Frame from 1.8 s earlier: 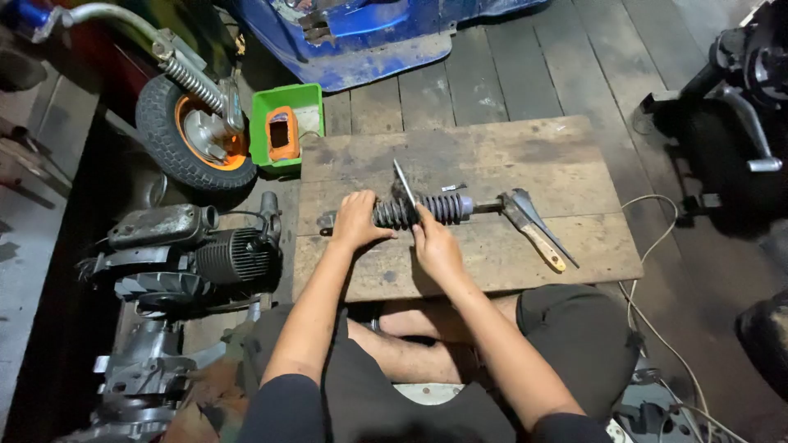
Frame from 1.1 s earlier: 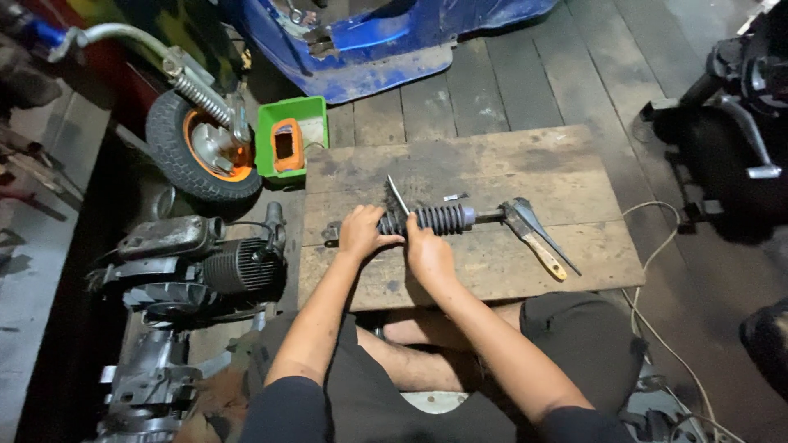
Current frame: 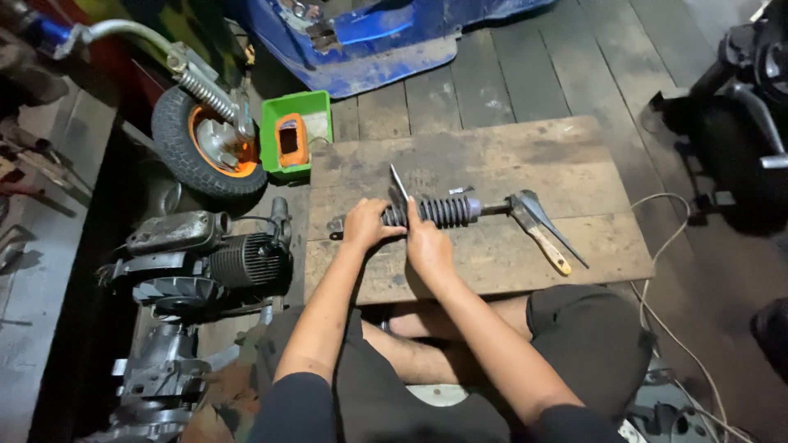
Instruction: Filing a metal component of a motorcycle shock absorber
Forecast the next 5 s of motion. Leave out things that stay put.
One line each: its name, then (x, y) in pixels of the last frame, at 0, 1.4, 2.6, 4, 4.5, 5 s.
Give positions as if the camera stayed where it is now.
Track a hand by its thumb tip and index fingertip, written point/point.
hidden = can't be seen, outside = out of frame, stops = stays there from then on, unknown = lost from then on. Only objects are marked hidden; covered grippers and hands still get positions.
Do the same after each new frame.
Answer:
right hand: (412, 232)/(412, 200) (402, 226)/(412, 189) (420, 244)/(419, 214) (411, 226)/(410, 195) (426, 239)/(422, 210) (425, 241)/(420, 210)

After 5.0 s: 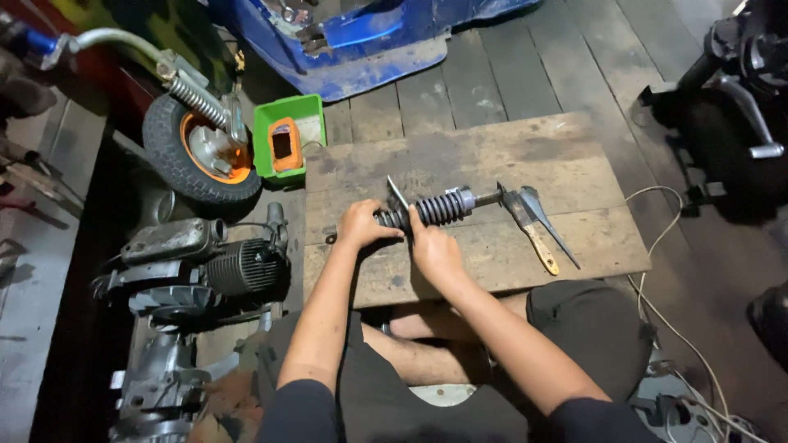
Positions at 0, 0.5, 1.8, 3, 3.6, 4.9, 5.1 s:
wire brush: (409, 209) (407, 212) (400, 195) (408, 206) (412, 206) (415, 222) (408, 213)
right hand: (419, 240)/(414, 210) (418, 241)/(410, 213) (397, 231)/(403, 196) (418, 237)/(412, 206) (429, 236)/(416, 206) (436, 250)/(419, 223) (423, 240)/(411, 212)

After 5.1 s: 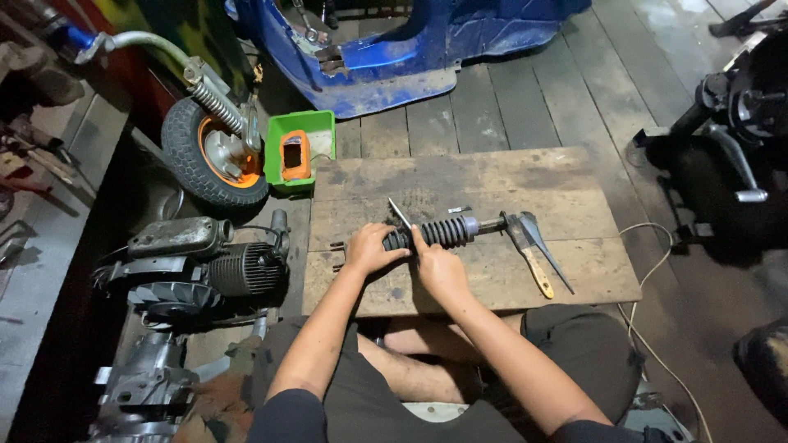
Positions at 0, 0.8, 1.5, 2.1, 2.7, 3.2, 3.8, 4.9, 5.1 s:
wire brush: (412, 230) (421, 241) (423, 240) (413, 220) (422, 219) (426, 224) (427, 224) (430, 217) (440, 244)
right hand: (425, 257)/(415, 230) (436, 272)/(424, 242) (433, 271)/(423, 241) (420, 248)/(413, 219) (430, 247)/(422, 218) (433, 253)/(429, 225) (429, 255)/(427, 226) (434, 246)/(432, 218) (445, 275)/(443, 245)

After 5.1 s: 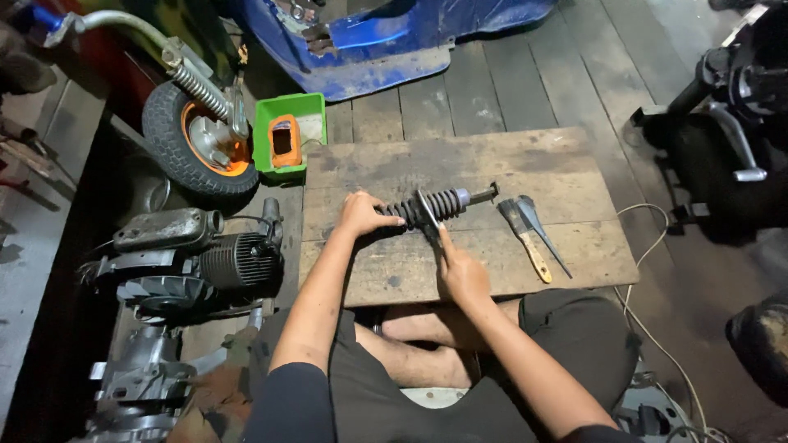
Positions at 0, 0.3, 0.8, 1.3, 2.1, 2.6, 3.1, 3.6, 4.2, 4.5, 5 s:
wire brush: (437, 226) (430, 200) (434, 203) (451, 220) (430, 193) (437, 212) (436, 213) (421, 180) (426, 192) (433, 203) (429, 192)
left hand: (402, 222)/(387, 209) (402, 226)/(387, 210) (402, 227)/(385, 209) (411, 222)/(402, 195) stops
right hand: (443, 257)/(440, 227) (432, 231)/(431, 202) (437, 233)/(436, 204) (451, 247)/(450, 222) (430, 223)/(430, 194) (443, 242)/(441, 213) (439, 248)/(437, 216) (424, 204)/(422, 179) (426, 219)/(427, 192) (437, 232)/(437, 206) (432, 218)/(430, 191)

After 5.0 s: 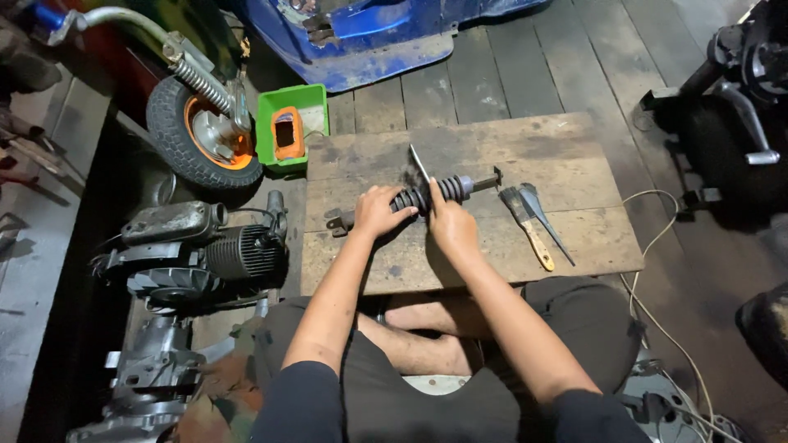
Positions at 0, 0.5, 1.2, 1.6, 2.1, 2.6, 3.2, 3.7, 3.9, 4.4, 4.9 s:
wire brush: (430, 182) (436, 194) (451, 222) (441, 194) (437, 195) (438, 194) (442, 200) (442, 197) (450, 215) stops
right hand: (433, 209)/(431, 181) (443, 222)/(441, 194) (457, 256)/(454, 225) (444, 223)/(443, 195) (443, 223)/(441, 195) (443, 223)/(442, 194) (447, 229)/(445, 200) (446, 226)/(444, 200) (455, 246)/(454, 217) stops

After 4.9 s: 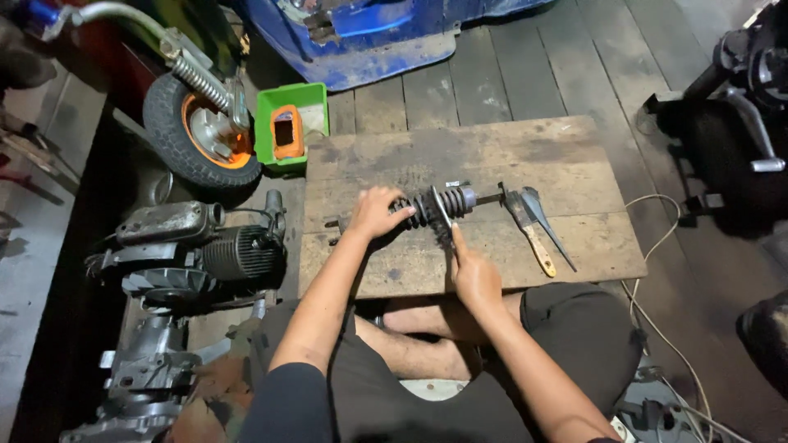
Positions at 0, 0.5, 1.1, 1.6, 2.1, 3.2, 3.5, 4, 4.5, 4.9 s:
coil-spring shock absorber: (416, 212) (417, 206) (416, 216) (417, 215) (416, 216) (416, 216) (417, 215) (416, 215) (416, 218) (397, 228)
wire brush: (451, 225) (449, 220) (447, 222) (452, 228) (453, 226) (454, 227) (440, 197) (437, 198) (486, 209) (459, 221)
left hand: (415, 209)/(406, 198) (424, 222)/(407, 191) (424, 231)/(410, 201) (425, 230)/(408, 203) (425, 231)/(408, 204) (426, 230)/(407, 205) (425, 229)/(407, 204) (426, 229)/(407, 205) (423, 231)/(406, 206) (420, 247)/(400, 202)
right hand: (454, 258)/(451, 226) (454, 252)/(450, 223) (455, 254)/(451, 222) (462, 261)/(457, 231) (462, 262)/(456, 229) (458, 260)/(456, 231) (443, 225)/(441, 198) (442, 226)/(439, 197) (483, 237)/(485, 212) (460, 253)/(461, 223)

